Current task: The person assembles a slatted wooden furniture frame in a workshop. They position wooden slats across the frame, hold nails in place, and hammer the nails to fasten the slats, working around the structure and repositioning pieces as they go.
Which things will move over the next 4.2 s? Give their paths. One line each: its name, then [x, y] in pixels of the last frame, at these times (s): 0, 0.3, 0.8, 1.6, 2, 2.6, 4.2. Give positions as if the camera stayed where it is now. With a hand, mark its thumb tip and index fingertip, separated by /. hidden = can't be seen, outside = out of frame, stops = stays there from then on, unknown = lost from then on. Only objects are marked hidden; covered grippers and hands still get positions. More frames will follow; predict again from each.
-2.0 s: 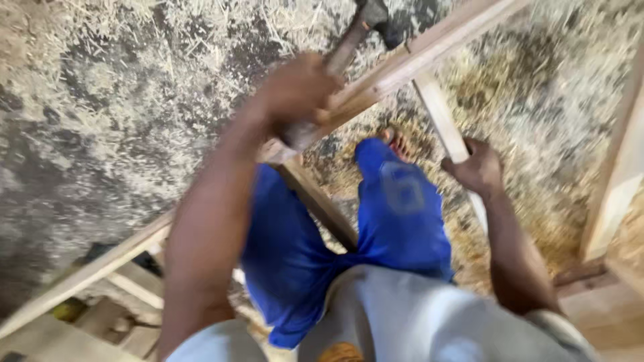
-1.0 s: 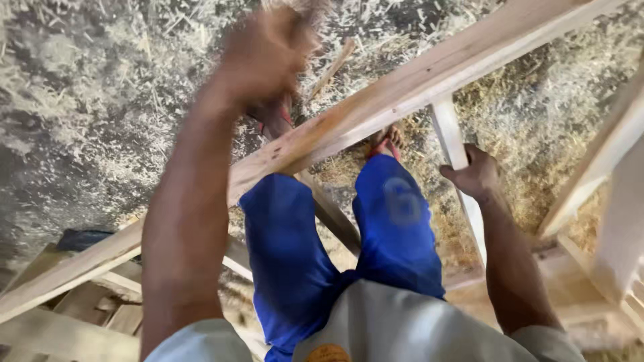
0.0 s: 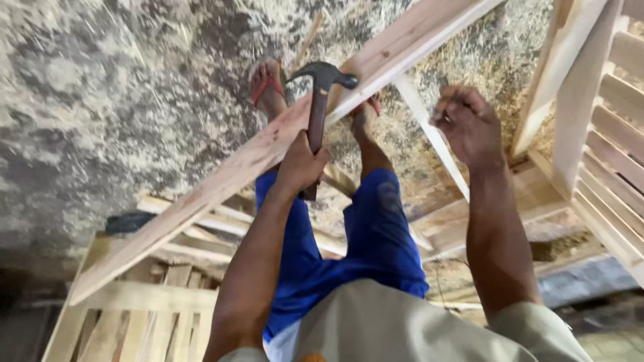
claw hammer with dark wooden handle: [318, 113] [309, 122] [301, 129] [303, 132] [309, 117] [313, 67] hidden
small bunch of nails: [443, 114] [407, 73] [392, 43] hidden hidden hidden hidden
steel nail: hidden hidden hidden [379, 28] [387, 41] [386, 46] [382, 51]
left hand: [323, 148]/[313, 144] [320, 153]/[306, 151] [312, 157]/[302, 154] [321, 155]/[308, 157] [326, 150]/[317, 148] [329, 105]/[314, 99] [274, 26]/[231, 26]
right hand: [453, 105]/[449, 94] [425, 59]/[416, 44] [405, 21]/[390, 7] [374, 18]/[376, 14] [389, 36]/[388, 34] [386, 40]/[384, 37] outside

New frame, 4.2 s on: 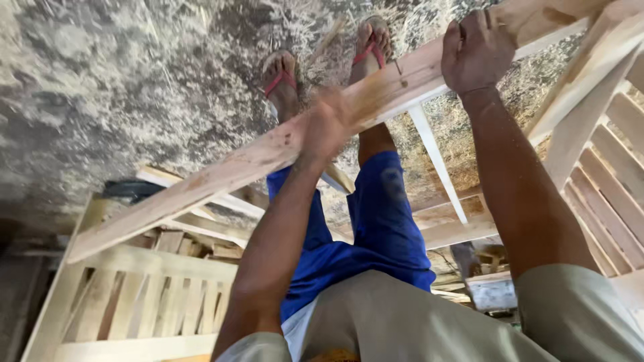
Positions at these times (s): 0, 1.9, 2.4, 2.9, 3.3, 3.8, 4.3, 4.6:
claw hammer with dark wooden handle: hidden [353, 93] [282, 120] [298, 190] [421, 200] [446, 193] [429, 172] [433, 173]
narrow pale wooden slat: [437, 161] [437, 161] [437, 161] [437, 161] [437, 161] [437, 161] [387, 119] [388, 113]
left hand: [300, 49]/[258, 43] [346, 97]/[327, 83] [279, 157]/[278, 150] [299, 209]/[290, 216] [409, 219]/[407, 210] [438, 200]/[443, 189] [435, 177]/[431, 163] [436, 177]/[433, 166]
right hand: [460, 29]/[463, 33] [450, 35]/[449, 20] unknown

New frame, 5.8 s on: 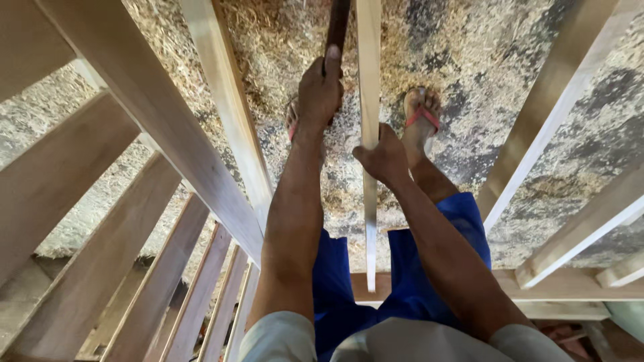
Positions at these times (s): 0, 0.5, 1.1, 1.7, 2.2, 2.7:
claw hammer with dark wooden handle: [336, 35] [339, 38] [335, 27] [329, 28] [329, 28] [320, 29]
left hand: [334, 51]/[339, 76] [336, 50]/[342, 77] [331, 49]/[338, 75] [327, 46]/[330, 74] [327, 45]/[330, 76] [318, 51]/[322, 81]

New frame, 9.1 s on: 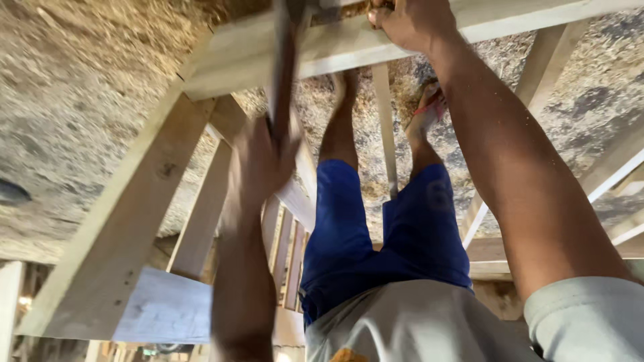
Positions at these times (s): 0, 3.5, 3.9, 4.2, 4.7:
claw hammer with dark wooden handle: [283, 75] hidden hidden hidden [275, 33]

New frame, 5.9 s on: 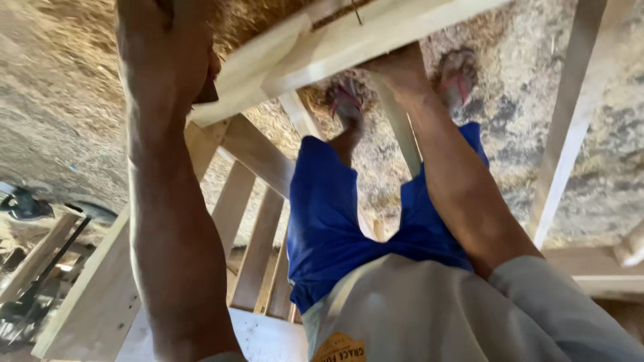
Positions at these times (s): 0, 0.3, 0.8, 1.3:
claw hammer with dark wooden handle: [186, 30] [226, 25] [258, 1] [180, 40]
left hand: [193, 5]/[198, 22] [238, 41]/[237, 33] [247, 12]/[244, 28] outside
right hand: [350, 58]/[369, 15] [352, 55]/[366, 12] [345, 50]/outside [347, 56]/[363, 4]

